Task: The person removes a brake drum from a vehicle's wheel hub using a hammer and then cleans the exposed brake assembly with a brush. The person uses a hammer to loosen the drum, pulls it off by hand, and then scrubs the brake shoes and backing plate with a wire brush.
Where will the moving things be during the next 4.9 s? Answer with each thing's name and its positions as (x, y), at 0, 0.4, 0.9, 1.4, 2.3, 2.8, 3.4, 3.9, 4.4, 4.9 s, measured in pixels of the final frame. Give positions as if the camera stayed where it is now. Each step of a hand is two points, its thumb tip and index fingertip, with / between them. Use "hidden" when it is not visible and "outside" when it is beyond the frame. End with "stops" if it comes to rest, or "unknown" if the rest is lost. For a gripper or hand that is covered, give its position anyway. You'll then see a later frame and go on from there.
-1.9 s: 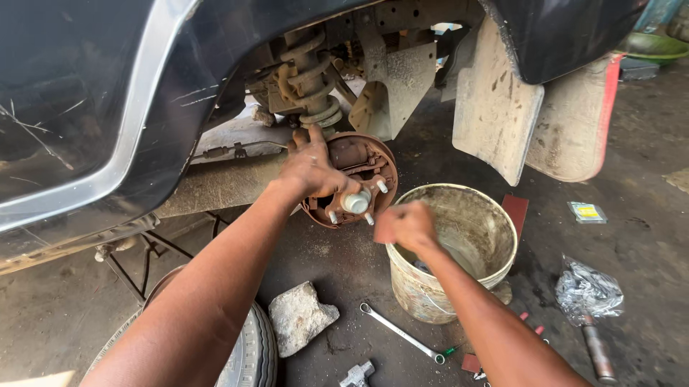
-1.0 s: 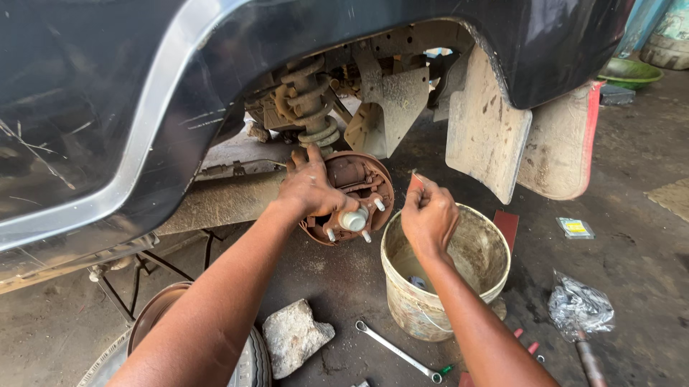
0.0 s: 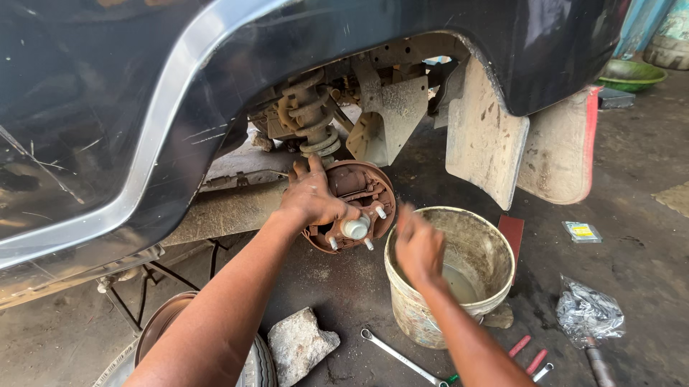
small piece of red sandpaper with green backing: (404, 217) (378, 184) (380, 186) (371, 180) (383, 185) (389, 199) (391, 199) (391, 219) (388, 235) (399, 223)
right hand: (410, 225)/(404, 213) (375, 200)/(381, 184) (386, 206)/(378, 186) (383, 196)/(374, 180) (397, 205)/(385, 185) (392, 220)/(390, 206) (397, 218)/(396, 205) (392, 234)/(390, 222) (394, 241)/(389, 229) (403, 224)/(403, 221)

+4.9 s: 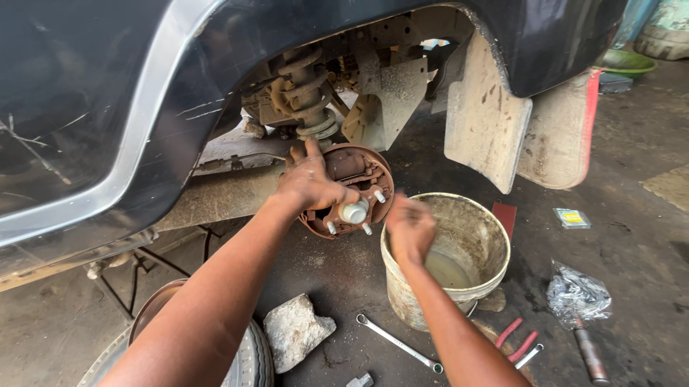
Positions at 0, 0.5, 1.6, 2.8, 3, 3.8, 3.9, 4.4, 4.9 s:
small piece of red sandpaper with green backing: (396, 206) (388, 200) (390, 201) (387, 208) (395, 205) (382, 224) (396, 212) (381, 214) (389, 203)
right hand: (400, 208)/(400, 204) (380, 202)/(398, 188) (380, 203)/(394, 194) (377, 216)/(384, 202) (381, 207)/(396, 188) (382, 215)/(408, 201) (394, 198)/(419, 185) (373, 218)/(393, 208) (381, 198)/(393, 190)

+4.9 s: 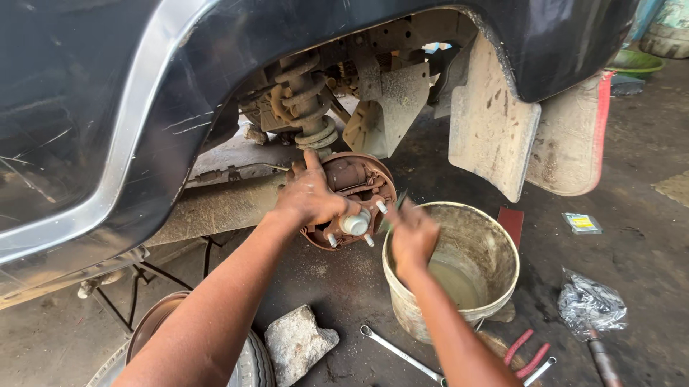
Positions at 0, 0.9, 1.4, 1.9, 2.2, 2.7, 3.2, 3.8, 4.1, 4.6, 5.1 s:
small piece of red sandpaper with green backing: (393, 212) (390, 213) (386, 229) (390, 226) (393, 205) (393, 208) (396, 200) (380, 215) (384, 211) (383, 223) (394, 200)
right hand: (384, 207)/(397, 198) (387, 209)/(399, 203) (376, 224)/(390, 213) (378, 225)/(394, 211) (378, 217)/(394, 201) (380, 213)/(395, 196) (382, 216)/(403, 196) (375, 215)/(391, 204) (382, 214)/(393, 199) (376, 223)/(388, 212) (385, 198)/(396, 186)

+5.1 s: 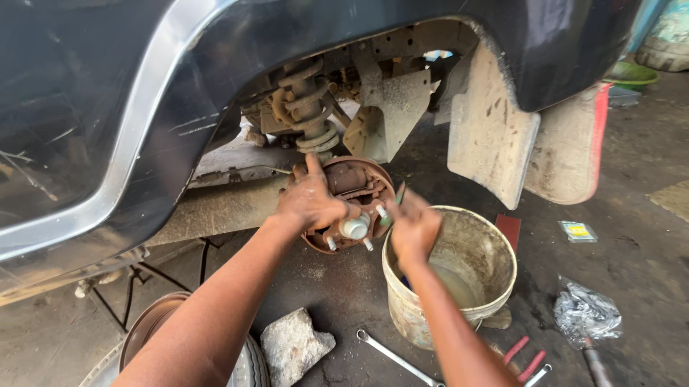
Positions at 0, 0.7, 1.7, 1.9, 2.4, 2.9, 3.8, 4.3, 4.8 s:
small piece of red sandpaper with green backing: (394, 204) (392, 189) (386, 179) (387, 181) (370, 171) stops
right hand: (385, 202)/(396, 190) (403, 195)/(392, 172) (396, 195)/(381, 172) (395, 192)/(381, 173) (394, 189)/(371, 170) (401, 183)/(378, 169) (390, 183)/(367, 165) (400, 193)/(373, 167) (396, 191)/(373, 166)

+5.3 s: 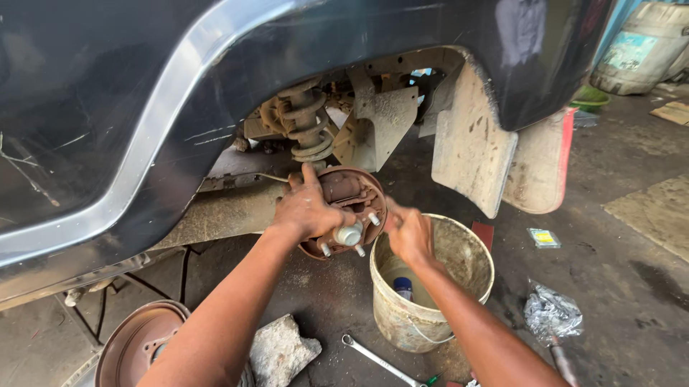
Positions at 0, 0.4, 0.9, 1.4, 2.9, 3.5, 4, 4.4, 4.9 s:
small piece of red sandpaper with green backing: (389, 215) (376, 193) (383, 202) (384, 214) (372, 243) (374, 237) (374, 235) (387, 219) (387, 209)
right hand: (395, 220)/(384, 195) (393, 210)/(380, 189) (392, 213)/(380, 188) (391, 213)/(381, 191) (380, 236)/(378, 222) (389, 223)/(384, 220) (378, 223)/(383, 222) (381, 221)/(379, 228) (389, 213)/(387, 205)

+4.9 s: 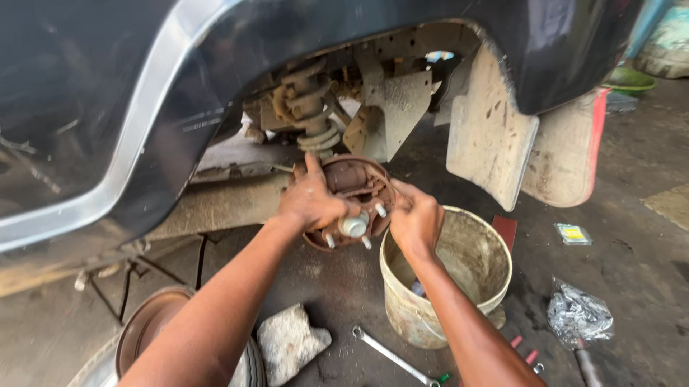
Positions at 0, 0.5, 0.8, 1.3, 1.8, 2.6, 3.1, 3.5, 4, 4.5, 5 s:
small piece of red sandpaper with green backing: (398, 196) (392, 215) (398, 200) (388, 218) (393, 235) (407, 200) (385, 174) (385, 175) (388, 182) (390, 180) (397, 194)
left hand: (360, 214)/(300, 151) (361, 212)/(300, 151) (359, 212)/(300, 149) (358, 210)/(298, 150) (357, 212)/(324, 158) (402, 202)/(395, 199) (382, 176)/(366, 178) (378, 186)/(362, 184) (378, 189)/(365, 190) (376, 184)/(365, 180) (399, 207)/(383, 199)
right hand: (400, 200)/(399, 192) (394, 211)/(395, 205) (399, 205)/(401, 200) (392, 208)/(396, 192) (390, 234)/(392, 229) (411, 194)/(405, 198) (381, 169)/(385, 176) (382, 174)/(387, 180) (383, 181)/(391, 187) (383, 182)/(397, 190) (390, 203)/(398, 207)

